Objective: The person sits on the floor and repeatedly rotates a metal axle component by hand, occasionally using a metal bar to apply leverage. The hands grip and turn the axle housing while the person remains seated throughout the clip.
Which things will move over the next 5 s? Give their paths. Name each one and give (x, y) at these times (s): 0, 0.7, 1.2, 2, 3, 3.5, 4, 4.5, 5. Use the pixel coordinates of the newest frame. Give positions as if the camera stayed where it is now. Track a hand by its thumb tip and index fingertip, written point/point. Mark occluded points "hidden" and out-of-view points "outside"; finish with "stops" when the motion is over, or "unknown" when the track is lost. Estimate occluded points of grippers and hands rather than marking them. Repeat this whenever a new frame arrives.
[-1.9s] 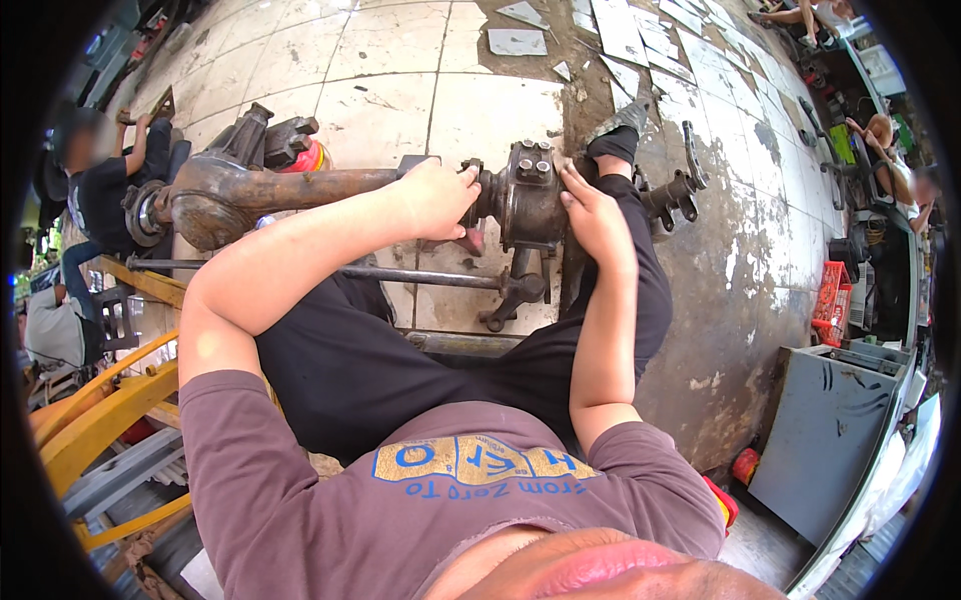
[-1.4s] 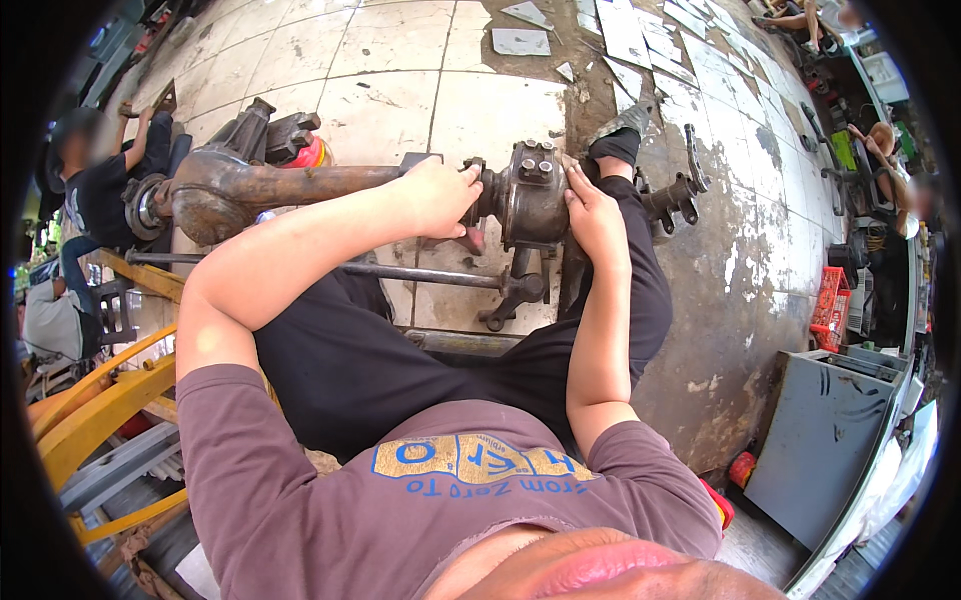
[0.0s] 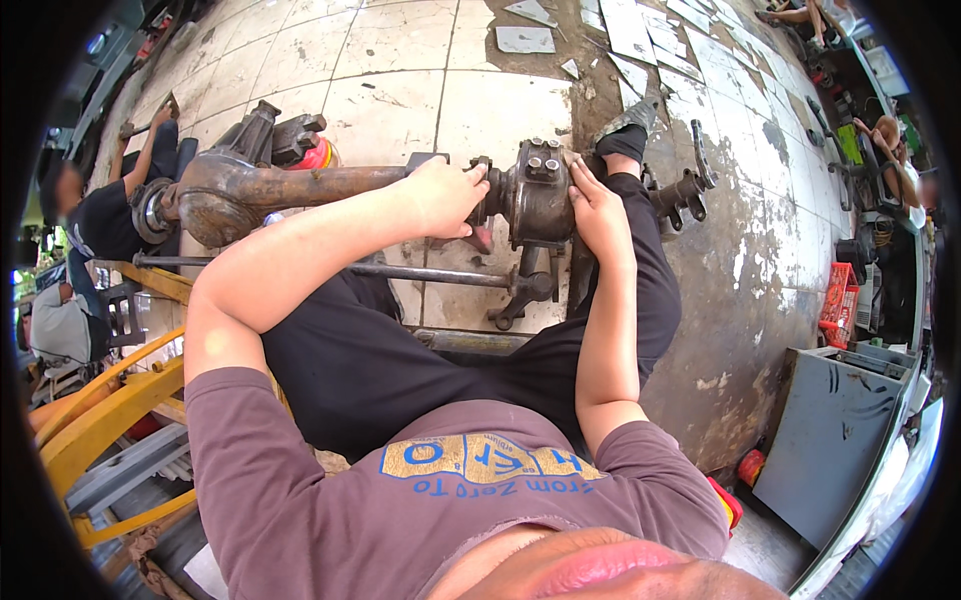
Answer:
reddish-brown sandpaper piece: (571, 157) (568, 156) (569, 174) (567, 167) (593, 184) (588, 183) (585, 183) (581, 186) (606, 181)
left hand: (460, 232)/(479, 182) (460, 231)/(480, 181) (455, 231)/(475, 183) (450, 210)/(465, 168) (412, 235)/(415, 183) (376, 250)/(386, 205) (387, 278)/(397, 257) (461, 218)/(471, 185) (475, 187)/(475, 165)
right hand: (572, 186)/(574, 161) (574, 192)/(573, 167) (575, 205)/(570, 182) (567, 191)/(556, 167) (589, 194)/(595, 172) (582, 201)/(591, 177) (575, 204)/(583, 181) (573, 212)/(580, 187) (600, 206)/(611, 182)

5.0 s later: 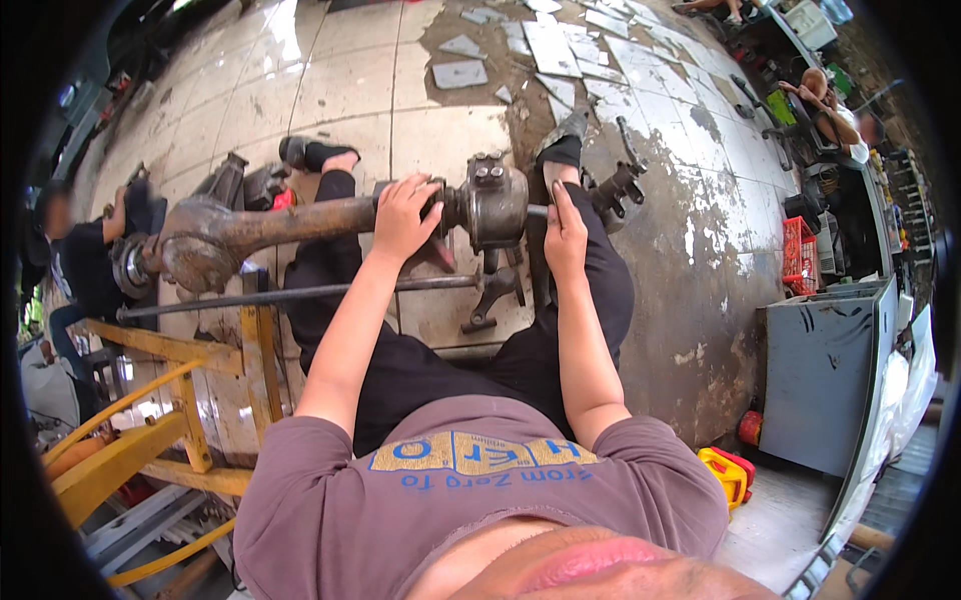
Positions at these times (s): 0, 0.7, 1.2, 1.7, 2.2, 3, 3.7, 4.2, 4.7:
reddish-brown sandpaper piece: (553, 183) (535, 178) (550, 172) (465, 198) (438, 217) (462, 203) (453, 207) (445, 213) (442, 213)
wooden-handled wire brush: (517, 279) (517, 279) (517, 279) (517, 279) (505, 251) (580, 261) (544, 186) (540, 184) (541, 175)
left hand: (438, 206)/(436, 187) (444, 205)/(442, 187) (436, 205)/(435, 190) (456, 208)/(449, 203) (433, 211)/(424, 210) (462, 209)/(452, 204) (453, 213)/(443, 210) (443, 215)/(433, 215) (440, 217)/(428, 218)
right hand: (551, 207)/(557, 183) (541, 197)/(537, 182) (555, 186)/(552, 171) (493, 210)/(492, 202) (498, 290)/(500, 290) (628, 288)/(617, 276) (560, 222)/(563, 197) (562, 214)/(560, 192) (558, 213)/(554, 192)

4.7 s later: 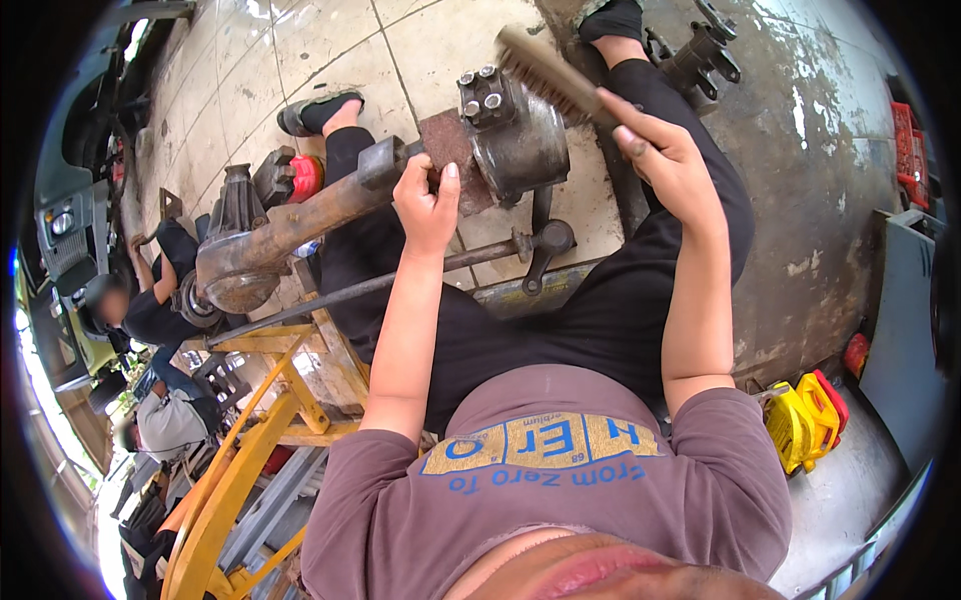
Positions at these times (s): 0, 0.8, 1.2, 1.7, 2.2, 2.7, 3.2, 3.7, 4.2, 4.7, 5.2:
reddish-brown sandpaper piece: (453, 157) (449, 161) (443, 165) (440, 162) (435, 166) (433, 168) (440, 165) (454, 155) (457, 142) (467, 143) (526, 170)
wooden-handled wire brush: (562, 82) (579, 77) (593, 78) (588, 77) (590, 200) (585, 118) (581, 117) (591, 103) (623, 211) (589, 165) (591, 204)
left hand: (452, 164)/(439, 169) (444, 163)/(433, 173) (436, 163)/(426, 168) (427, 163)/(420, 162) (423, 167)/(418, 164) (420, 171)/(416, 166) (429, 166)/(422, 168) (453, 162)/(442, 167) (459, 156)/(445, 156) (469, 157)/(454, 156) (525, 184)/(518, 166)
right hand: (609, 127)/(597, 93) (615, 119)/(605, 85) (615, 116)/(608, 85) (613, 124)/(608, 81) (658, 238)/(632, 199) (632, 176)/(619, 129) (626, 170)/(615, 125) (630, 159)/(617, 114) (654, 224)/(643, 196) (595, 168)/(599, 153) (557, 177)/(549, 139)

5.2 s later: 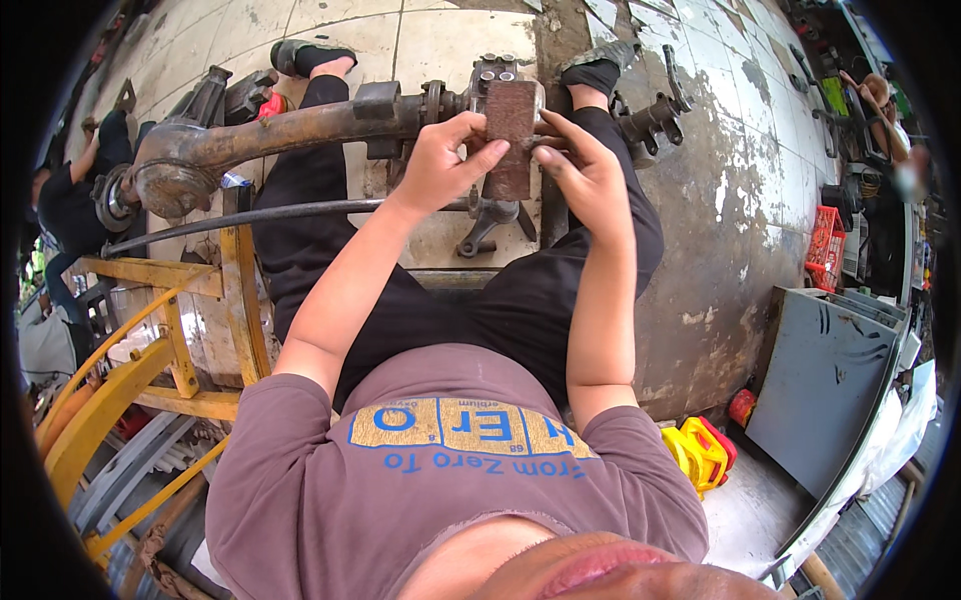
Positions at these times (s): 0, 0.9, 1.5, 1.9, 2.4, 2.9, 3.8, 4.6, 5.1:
reddish-brown sandpaper piece: (509, 138) (511, 197) (543, 144) (527, 150) (537, 132) (535, 126) (536, 96) (532, 118) (522, 122)
left hand: (504, 148)/(501, 135) (493, 157)/(494, 127) (481, 151)/(484, 106) (475, 162)/(477, 116) (476, 163)/(476, 117) (476, 162)/(476, 117) (478, 145)/(479, 101) (470, 157)/(467, 110) (463, 158)/(458, 110)
right hand: (533, 150)/(535, 121) (513, 200)/(508, 153) (545, 180)/(542, 144) (533, 186)/(530, 144) (540, 166)/(539, 124) (540, 156)/(536, 116) (546, 134)/(543, 101) (540, 143)/(533, 109) (536, 153)/(528, 117)

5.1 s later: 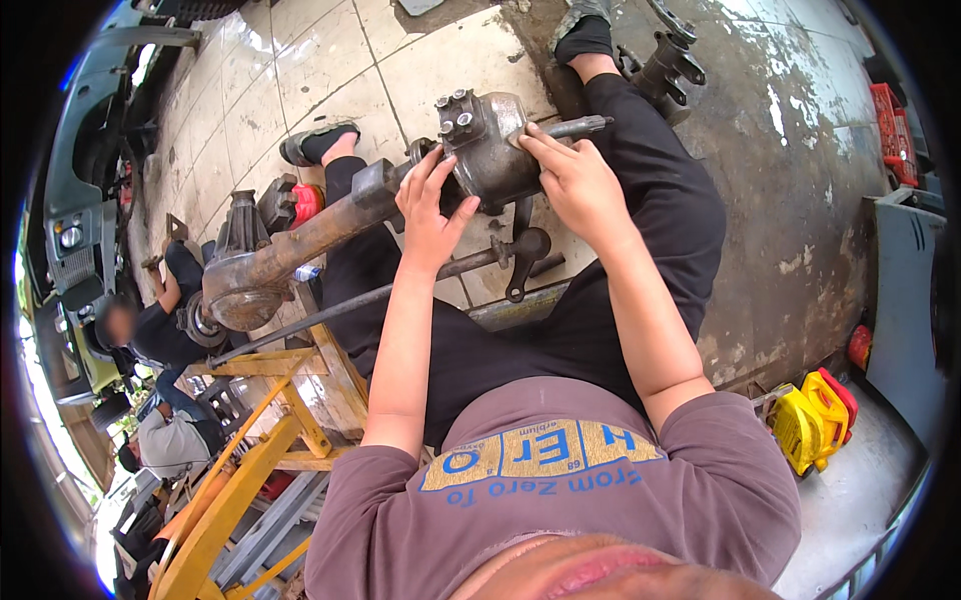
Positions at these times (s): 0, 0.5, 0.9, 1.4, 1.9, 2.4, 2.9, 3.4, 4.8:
reddish-brown sandpaper piece: (518, 138) (515, 135) (515, 111) (515, 123) (510, 128) (512, 133) (514, 136) (514, 131) (516, 126)
right hand: (547, 164)/(522, 131) (544, 162)/(518, 127) (539, 150)/(518, 116) (544, 164)/(520, 130) (534, 168)/(511, 131) (532, 170)/(513, 133) (529, 164)/(517, 130) (530, 154)/(516, 123) (531, 145)/(516, 122)

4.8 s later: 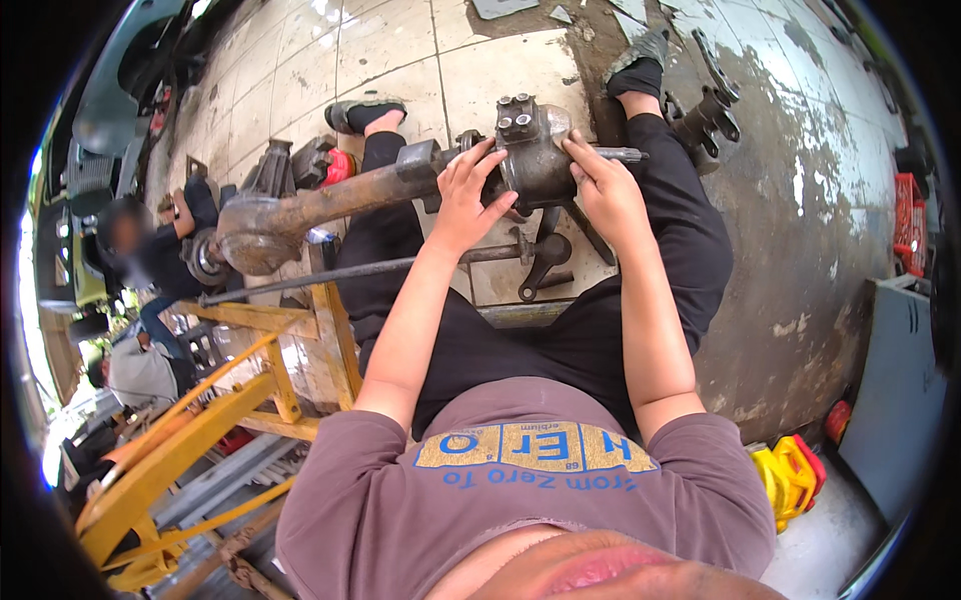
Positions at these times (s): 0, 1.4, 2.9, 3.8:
reddish-brown sandpaper piece: (563, 141) (616, 135) (610, 146) (599, 126)
left hand: (516, 196)/(503, 150) (538, 187)/(531, 142) (530, 191)/(523, 145) (526, 188)/(518, 143)
right hand: (572, 162)/(563, 137) (612, 162)/(612, 134) (607, 159)/(606, 134) (606, 158)/(604, 133)

